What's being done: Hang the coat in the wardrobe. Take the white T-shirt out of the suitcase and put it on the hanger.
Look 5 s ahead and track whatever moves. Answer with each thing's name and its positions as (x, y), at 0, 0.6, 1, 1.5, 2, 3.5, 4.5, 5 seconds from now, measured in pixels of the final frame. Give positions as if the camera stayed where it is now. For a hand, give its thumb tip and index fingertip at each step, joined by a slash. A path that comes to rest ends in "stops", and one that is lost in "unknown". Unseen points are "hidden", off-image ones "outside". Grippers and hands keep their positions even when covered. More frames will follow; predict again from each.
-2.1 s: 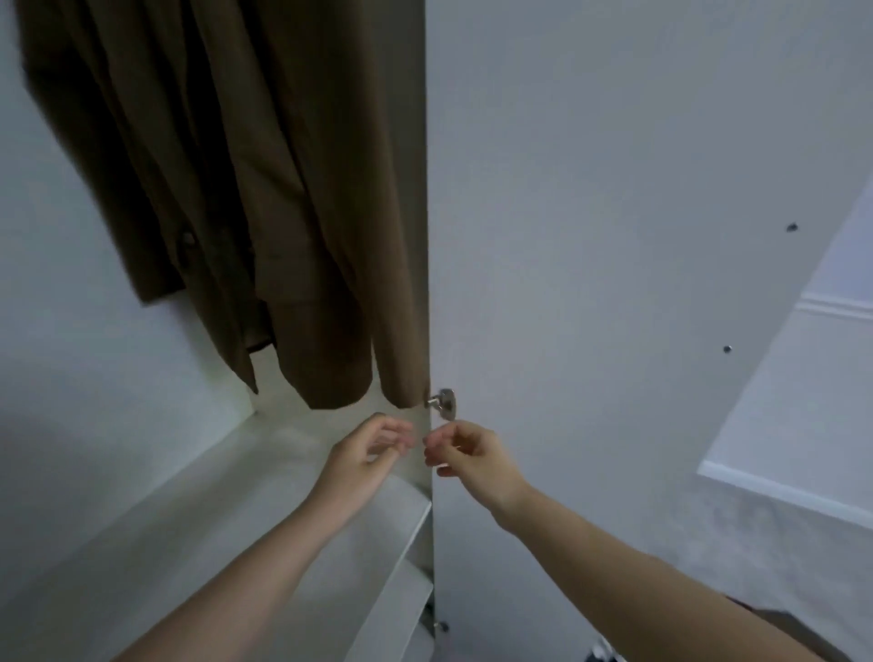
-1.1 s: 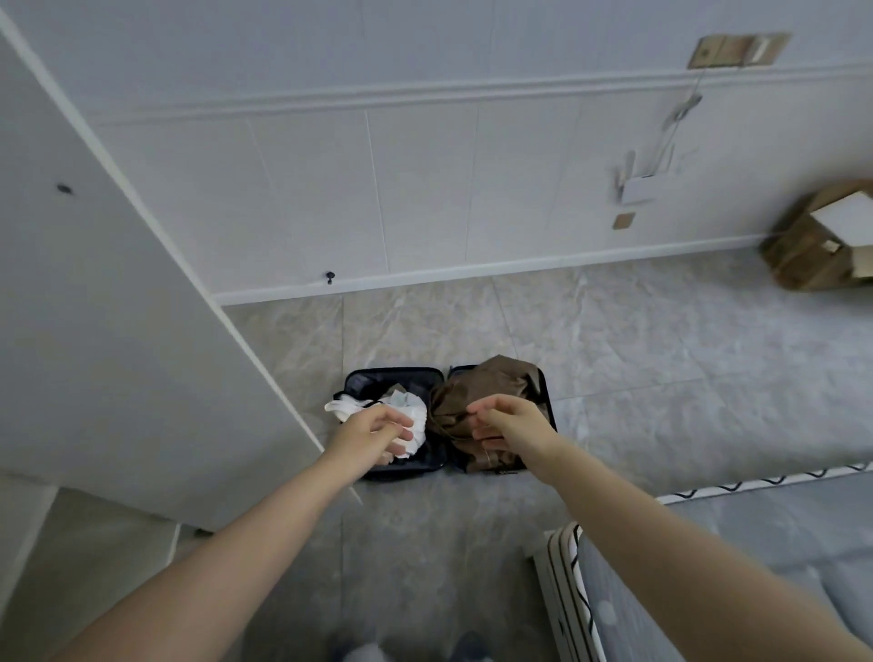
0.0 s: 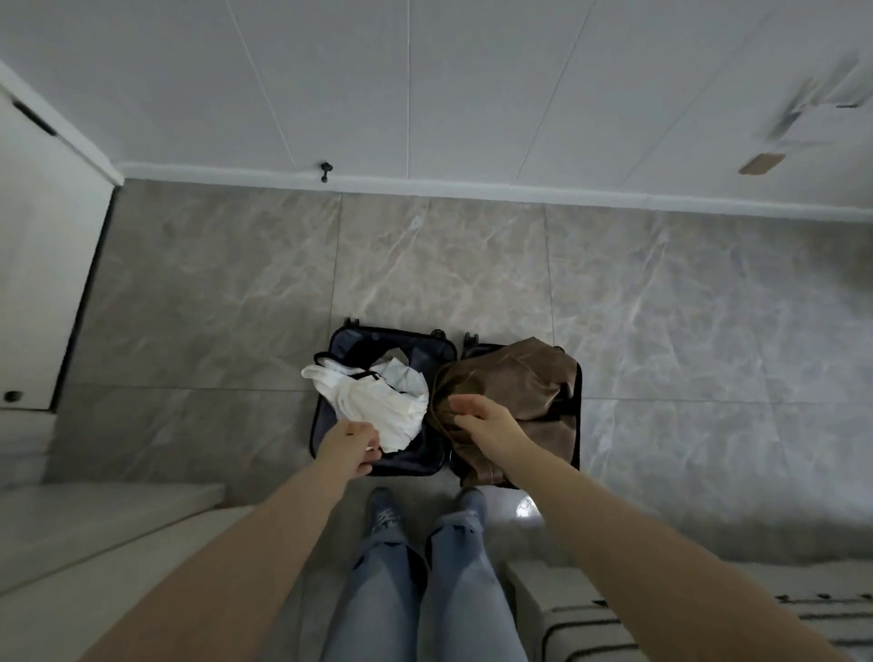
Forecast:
white T-shirt with bear print: (375, 405) (375, 405) (375, 405) (375, 405) (367, 410) (397, 387) (498, 463) (667, 477)
left hand: (372, 432)/(375, 434) (349, 436)/(345, 436) (364, 437)/(361, 436) (359, 427)/(363, 427) (362, 423)/(364, 424) (393, 398)/(400, 405) (540, 410)/(540, 429) (671, 342)/(636, 383)
right hand: (458, 420)/(448, 402) (406, 414)/(403, 407) (389, 418)/(377, 406) (388, 426)/(381, 425) (389, 405)/(384, 404) (403, 411)/(408, 419) (550, 444)/(553, 423) outside

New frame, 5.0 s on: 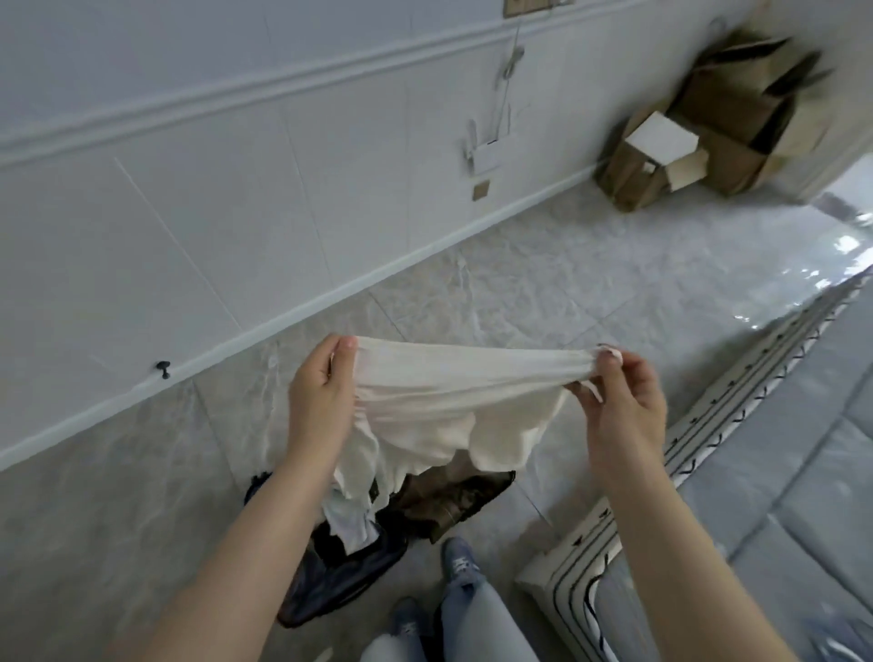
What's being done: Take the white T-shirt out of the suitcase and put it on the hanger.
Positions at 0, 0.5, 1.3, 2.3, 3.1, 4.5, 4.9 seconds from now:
white T-shirt with bear print: (443, 407) (569, 500) outside outside outside outside outside
left hand: (349, 338)/(359, 367) (557, 312)/(528, 337) outside outside outside outside outside
right hand: (605, 354)/(598, 354) (762, 493)/(813, 467) outside outside outside outside outside

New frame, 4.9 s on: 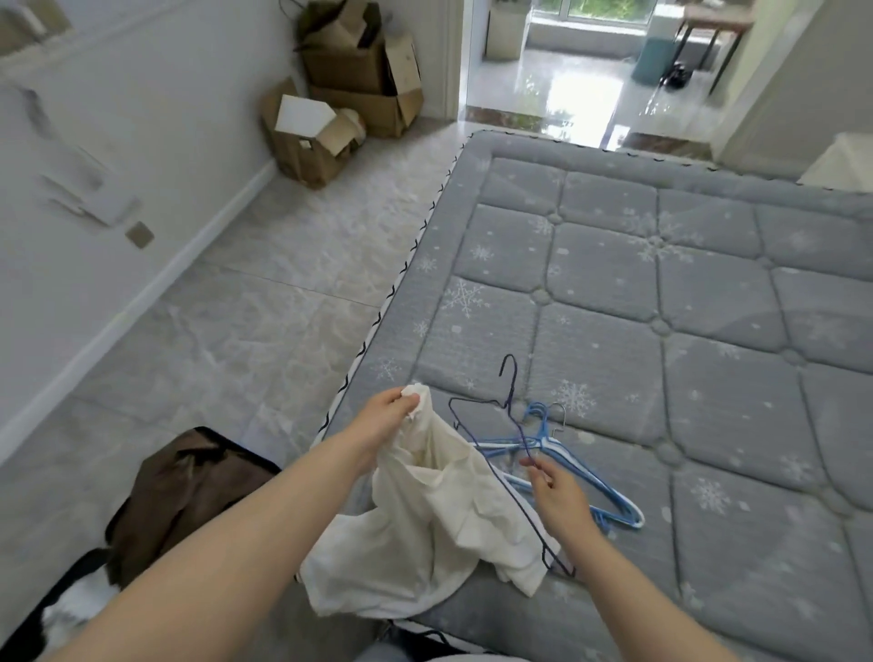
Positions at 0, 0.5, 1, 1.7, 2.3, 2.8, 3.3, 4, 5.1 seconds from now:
white T-shirt with bear print: (423, 516) (353, 457) (317, 412) (348, 369) (270, 372) (320, 370) (368, 399) (400, 418) (365, 426)
purple wire hanger: (507, 444) (453, 356) (396, 321) (407, 266) (470, 198) (453, 196) (380, 280) (396, 310) (444, 293)
left hand: (415, 398)/(423, 396) (325, 304)/(340, 297) (304, 245)/(334, 231) (315, 181)/(305, 177) (325, 92)/(272, 128) (295, 98)/(230, 145) (306, 242)/(278, 281) (332, 280)/(322, 304) (379, 252)/(327, 279)
right hand: (532, 468)/(520, 463) (497, 414)/(481, 409) (451, 385)/(430, 378) (449, 329)/(418, 320) (372, 358)/(396, 324) (456, 339)/(469, 315) (561, 330)/(554, 321) (566, 344)/(568, 344) (502, 289)/(510, 315)

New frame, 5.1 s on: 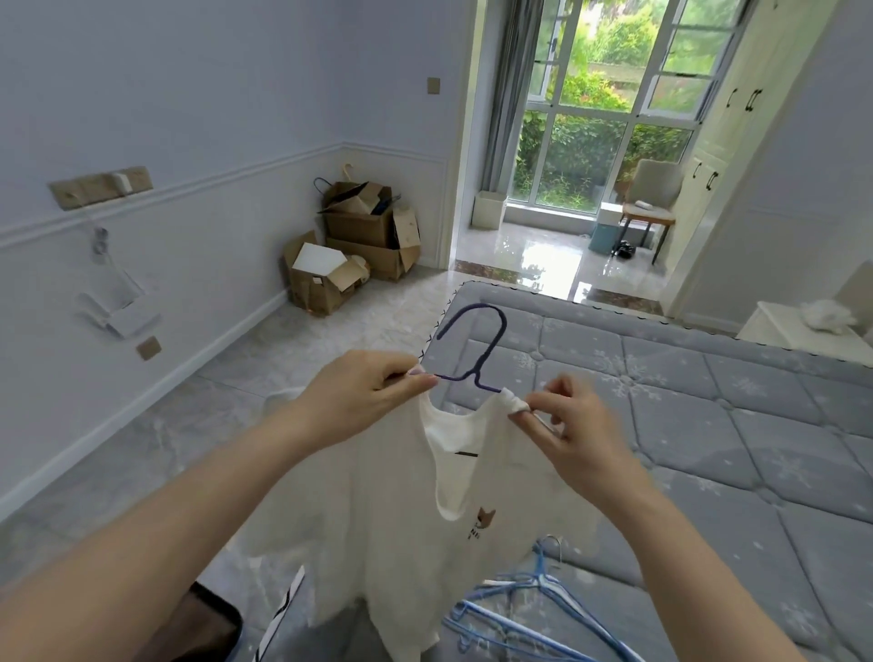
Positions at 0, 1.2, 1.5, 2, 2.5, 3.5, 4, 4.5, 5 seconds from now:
white T-shirt with bear print: (409, 512) (433, 455) (427, 446) (344, 468) (350, 554) hidden hidden hidden hidden
purple wire hanger: (467, 407) (500, 285) (447, 254) (382, 283) (273, 413) hidden hidden hidden hidden
left hand: (434, 373)/(391, 390) (377, 233)/(386, 257) (331, 229)/(314, 264) (272, 271)/(239, 303) (230, 411)/(249, 369) unknown
right hand: (515, 405)/(521, 425) (587, 294)/(575, 327) (593, 304)/(587, 333) (513, 320)/(506, 330) (416, 400)/(419, 415) unknown

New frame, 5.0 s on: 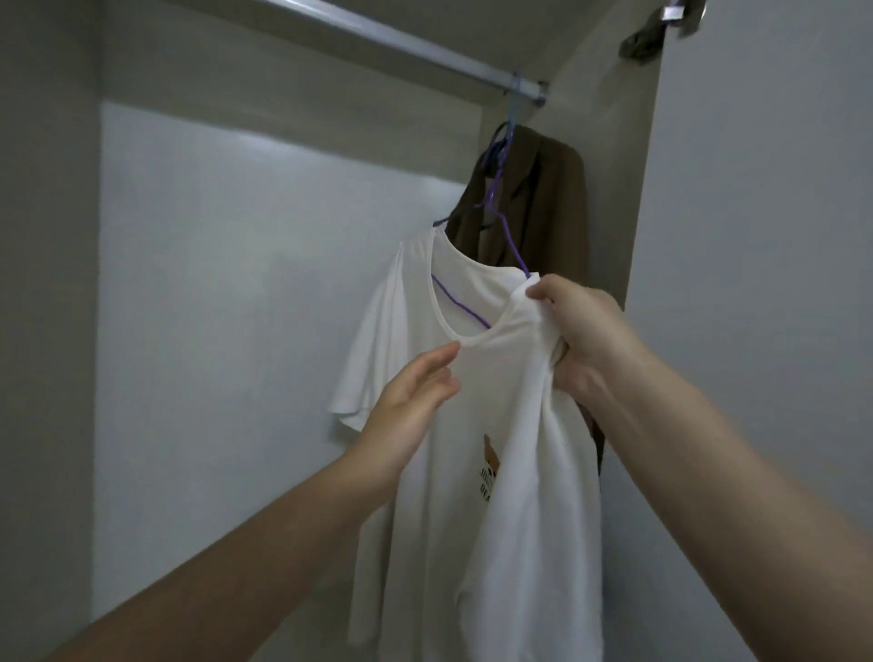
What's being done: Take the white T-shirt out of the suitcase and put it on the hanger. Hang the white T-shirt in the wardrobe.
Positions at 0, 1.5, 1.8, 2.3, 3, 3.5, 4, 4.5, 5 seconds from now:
white T-shirt with bear print: (471, 471) (455, 309) (442, 315) (437, 323) (437, 323) hidden hidden hidden hidden
purple wire hanger: (484, 246) (419, 148) (428, 152) (428, 152) hidden hidden hidden hidden hidden
left hand: (458, 378)/(465, 343) (442, 312)/(453, 295) (470, 371)/(481, 349) (488, 523)/(504, 509) outside unknown
right hand: (527, 298)/(517, 290) (482, 197)/(501, 186) (484, 307)/(495, 300) (502, 474)/(497, 463) outside unknown

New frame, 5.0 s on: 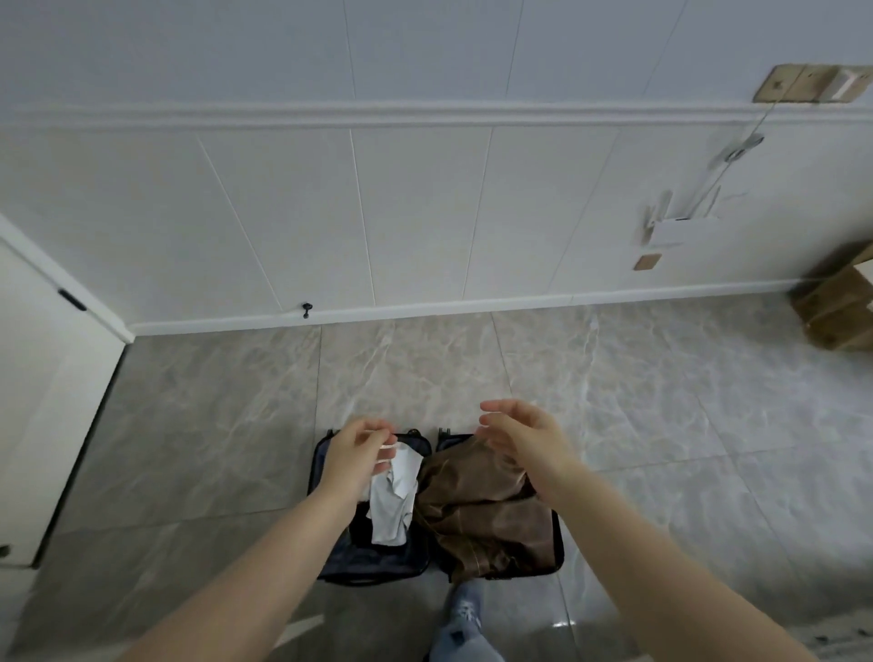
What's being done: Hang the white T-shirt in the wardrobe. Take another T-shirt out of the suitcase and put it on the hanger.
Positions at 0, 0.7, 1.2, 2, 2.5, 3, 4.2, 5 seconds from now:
white T-shirt with black trim and red letters: (393, 491) (393, 491) (393, 491) (370, 483) (386, 504) (416, 470) outside outside
left hand: (384, 432)/(392, 433) (351, 446)/(362, 443) (350, 490)/(358, 488) (356, 473)/(369, 484) (366, 482)/(373, 476) (396, 459)/(394, 452) outside outside
right hand: (488, 419)/(481, 410) (422, 438)/(412, 432) (396, 490)/(390, 474) (376, 475)/(384, 480) (397, 463)/(404, 461) (426, 423)/(425, 424) outside unknown

